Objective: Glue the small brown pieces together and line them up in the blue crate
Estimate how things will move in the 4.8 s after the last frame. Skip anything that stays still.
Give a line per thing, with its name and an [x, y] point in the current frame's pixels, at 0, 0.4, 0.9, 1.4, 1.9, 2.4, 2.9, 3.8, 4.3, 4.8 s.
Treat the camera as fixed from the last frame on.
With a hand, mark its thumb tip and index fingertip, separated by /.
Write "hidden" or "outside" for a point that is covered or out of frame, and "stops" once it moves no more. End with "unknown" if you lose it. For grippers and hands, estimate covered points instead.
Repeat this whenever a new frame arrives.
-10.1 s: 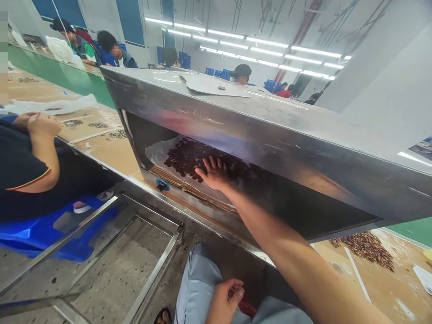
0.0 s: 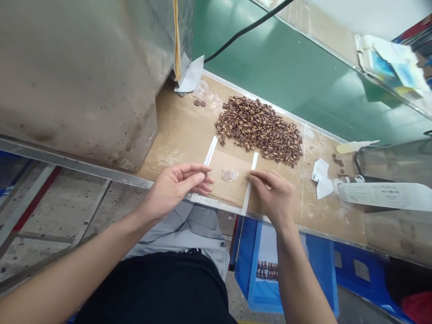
small brown and gold figurine: [248, 176] [250, 174] [237, 174] [232, 177] [232, 177] [232, 176] [234, 174] [241, 169] [244, 169] [254, 180]
left hand: [212, 173]/[212, 171] [213, 173]/[213, 169] [207, 166]/[209, 167] [207, 167]/[204, 166] [203, 168]/[197, 174] [205, 180]/[207, 173] [208, 179]/[207, 176] [206, 178]/[206, 172] [207, 178]/[207, 172] [220, 183]/[223, 179]
right hand: [253, 175]/[250, 175] [254, 178]/[252, 174] [244, 176]/[239, 173] [239, 177]/[234, 176] [238, 176]/[233, 177] [239, 176]/[233, 177] [239, 174]/[235, 174] [248, 169]/[244, 167] [252, 170]/[247, 168] [259, 179]/[260, 176]

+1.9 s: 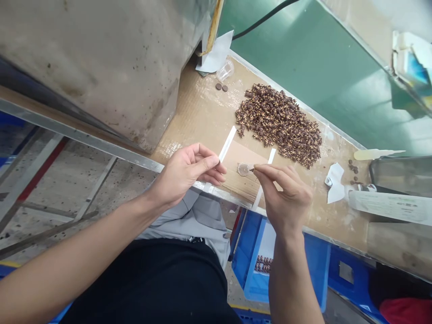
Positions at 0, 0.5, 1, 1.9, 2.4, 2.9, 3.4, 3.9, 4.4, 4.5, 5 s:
small brown and gold figurine: [252, 169] [252, 169] [254, 167] [262, 162] [262, 163] [286, 175] [293, 175] [295, 178] [290, 179] [288, 179] [277, 177]
small brown round base: hidden hidden hidden hidden hidden hidden [263, 179] [266, 180] [261, 179] [260, 179] [253, 178]
left hand: [225, 157]/[216, 163] [225, 169]/[226, 163] [228, 168]/[227, 166] [226, 167]/[225, 162] [229, 168]/[226, 162] [249, 174]/[248, 170] [267, 176]/[267, 175] [270, 177]/[266, 177] [265, 173]/[261, 186] [264, 174]/[262, 179] [256, 175]/[254, 174]
right hand: [259, 169]/[253, 170] [260, 169]/[253, 170] [260, 167]/[256, 167] [271, 163]/[266, 161] [271, 165]/[266, 163] [294, 174]/[294, 171] [306, 171]/[292, 174] [307, 173]/[291, 177] [306, 176]/[292, 174] [303, 177]/[292, 175] [287, 179]/[280, 175]

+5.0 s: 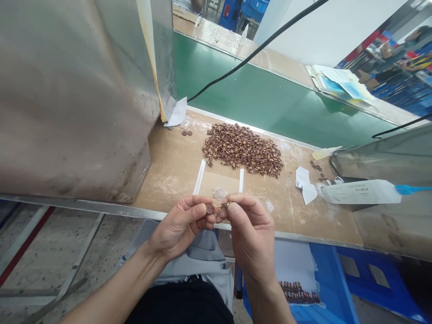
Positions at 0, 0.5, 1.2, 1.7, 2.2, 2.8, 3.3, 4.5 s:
small brown and gold figurine: [225, 204] [217, 208] [216, 206] [215, 208] [216, 210] [216, 209] [220, 204] [255, 190]
left hand: [208, 206]/[213, 204] [205, 207]/[206, 206] [208, 206]/[208, 206] [210, 207]/[210, 208] [213, 207]/[212, 209] [216, 207]/[213, 210] [218, 202]/[214, 202] [205, 193]/[200, 190]
right hand: [230, 205]/[228, 201] [222, 206]/[222, 206] [220, 207]/[220, 206] [220, 209]/[219, 208] [221, 212]/[220, 211] [221, 214]/[219, 211] [223, 207]/[222, 205] [261, 192]/[256, 190]

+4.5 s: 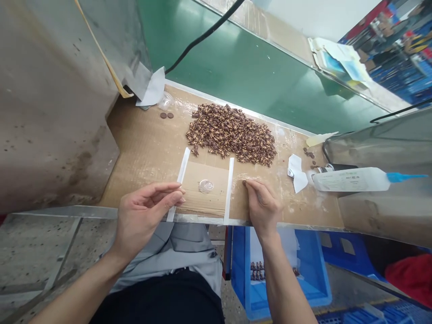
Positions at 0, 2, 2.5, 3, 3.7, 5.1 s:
small brown and gold figurine: [244, 182] [321, 260] [295, 253] [290, 251] hidden hidden
right hand: [251, 184]/[245, 182] [320, 258]/[314, 257] [290, 251]/[293, 248] [284, 254]/[286, 251] [311, 257]/[307, 265] unknown

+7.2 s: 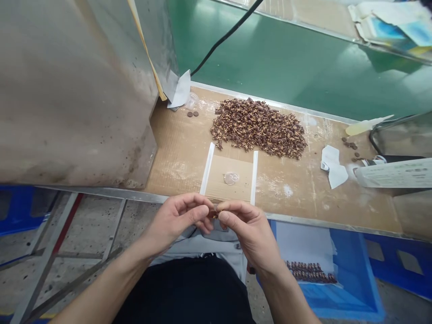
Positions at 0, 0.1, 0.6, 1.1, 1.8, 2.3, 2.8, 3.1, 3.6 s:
small brown and gold figurine: [215, 213] [214, 220] [253, 180] [237, 179] [229, 180] [230, 181] [231, 181] [236, 176] [231, 179]
left hand: [215, 212]/[215, 211] [215, 216]/[213, 220] [214, 214]/[219, 208] [200, 190]/[204, 185] stops
right hand: [218, 214]/[217, 211] [216, 221]/[216, 217] [257, 182]/[254, 180] [244, 178]/[238, 176] [237, 181]/[229, 182] [239, 181]/[230, 183] [240, 181]/[229, 184] [243, 175]/[236, 178] [239, 178]/[233, 179]

